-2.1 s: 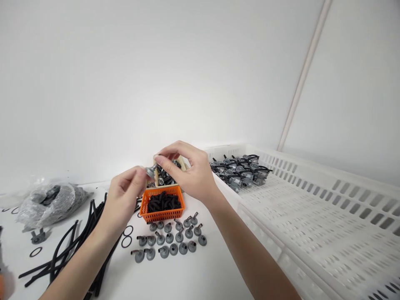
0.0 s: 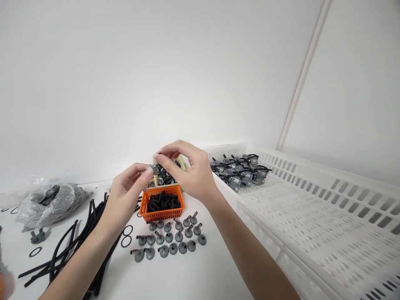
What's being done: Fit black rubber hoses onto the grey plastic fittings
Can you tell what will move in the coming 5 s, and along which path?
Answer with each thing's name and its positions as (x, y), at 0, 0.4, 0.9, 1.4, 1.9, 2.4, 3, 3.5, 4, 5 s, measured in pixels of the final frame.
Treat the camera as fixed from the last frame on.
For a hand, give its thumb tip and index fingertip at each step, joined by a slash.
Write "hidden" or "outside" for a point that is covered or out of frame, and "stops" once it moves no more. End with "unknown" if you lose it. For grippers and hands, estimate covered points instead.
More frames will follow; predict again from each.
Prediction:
grey plastic fitting: (153, 170) (152, 172) (141, 164) (145, 165) (147, 171) (146, 181) (146, 178) stops
left hand: (153, 169)/(151, 182) (157, 174)/(151, 173) (138, 164)/(142, 164) (146, 171)/(144, 160) (145, 178)/(145, 161) (148, 185)/(145, 170) (151, 180)/(147, 168) stops
right hand: (156, 156)/(156, 159) (156, 156)/(156, 158) (150, 162)/(153, 160) (146, 171)/(145, 161) (141, 178)/(142, 167) (143, 189)/(143, 177) (143, 180)/(151, 181) (146, 179)/(153, 180) stops

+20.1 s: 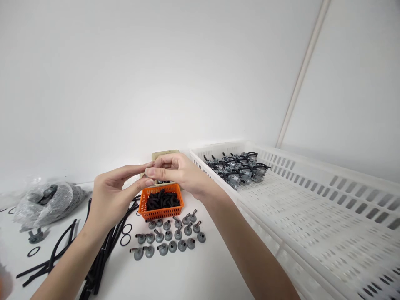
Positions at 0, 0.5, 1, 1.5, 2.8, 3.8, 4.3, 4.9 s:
grey plastic fitting: hidden hidden hidden hidden (152, 164) (162, 150) (174, 141) (166, 163)
left hand: (154, 177)/(152, 166) (153, 176)/(151, 164) (153, 176)/(151, 164) (154, 176)/(152, 165) (154, 177)/(142, 151) (159, 178)/(159, 179) (162, 187)/(166, 193) outside
right hand: (144, 174)/(152, 178) (144, 173)/(153, 177) (143, 171)/(152, 177) (144, 171)/(154, 178) (155, 156)/(147, 165) (166, 137)/(155, 148) (179, 129)/(166, 142) (168, 158)/(166, 162)

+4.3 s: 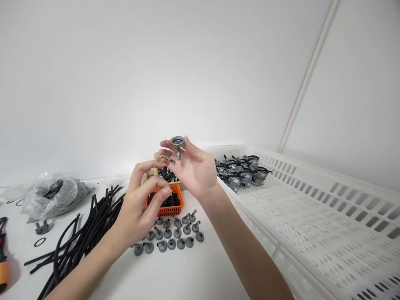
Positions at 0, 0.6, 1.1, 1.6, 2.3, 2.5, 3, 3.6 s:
grey plastic fitting: (177, 142) (169, 163) (169, 190) (169, 195) stops
left hand: (164, 186)/(168, 191) outside (138, 200)/(126, 199) (162, 183)/(154, 186) (162, 186)/(159, 183) (159, 178)/(155, 181) (163, 181)/(162, 181) (160, 179)/(157, 173)
right hand: (182, 132)/(169, 144) (171, 159)/(169, 162) (167, 188)/(169, 187) (169, 196)/(169, 194) stops

